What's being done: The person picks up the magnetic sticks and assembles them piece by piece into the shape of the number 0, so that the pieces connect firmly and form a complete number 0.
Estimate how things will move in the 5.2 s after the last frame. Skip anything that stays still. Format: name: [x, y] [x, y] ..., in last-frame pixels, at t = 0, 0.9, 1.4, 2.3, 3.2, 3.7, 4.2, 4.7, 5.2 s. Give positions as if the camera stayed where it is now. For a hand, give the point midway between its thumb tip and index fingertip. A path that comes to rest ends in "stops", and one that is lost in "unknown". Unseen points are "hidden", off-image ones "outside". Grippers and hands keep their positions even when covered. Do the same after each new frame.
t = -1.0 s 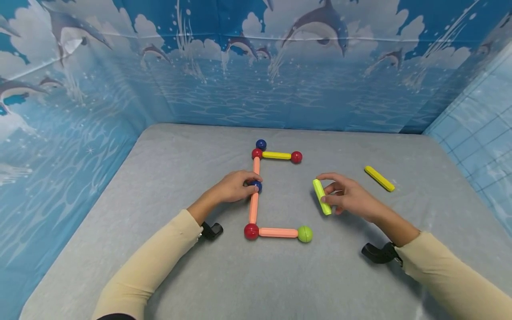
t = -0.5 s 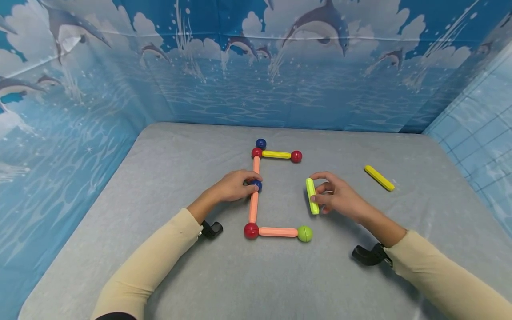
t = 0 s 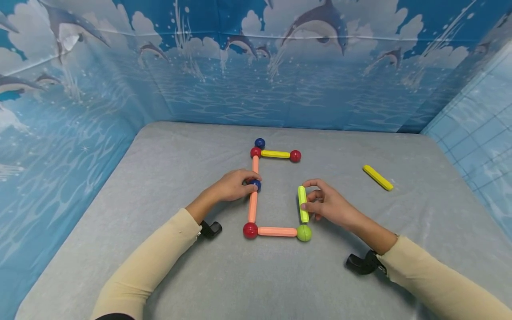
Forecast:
blue magnetic ball: [259, 143] [259, 143] [260, 143] [263, 143] [289, 181] [295, 184] [296, 185] stops
left hand: [267, 185] [262, 152] [269, 142] [275, 145] [301, 186] [304, 186] [305, 185] [270, 175] [267, 184]

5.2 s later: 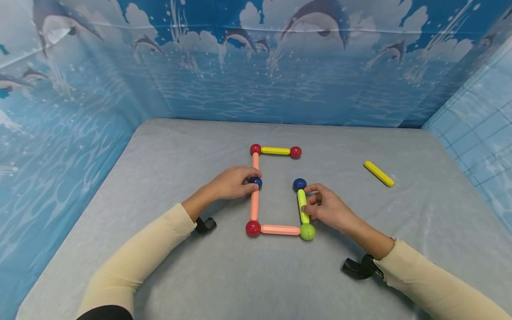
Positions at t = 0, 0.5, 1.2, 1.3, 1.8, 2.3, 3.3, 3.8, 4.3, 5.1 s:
yellow magnetic stick: [379, 173] [379, 173] [379, 173] [379, 173] [378, 174] [378, 177] [343, 169] [318, 163] [305, 161] [299, 167]
right hand: [310, 199] [311, 198] [377, 161] [384, 164] [386, 172] [382, 171] [349, 160] [326, 155] [313, 152] [307, 158]

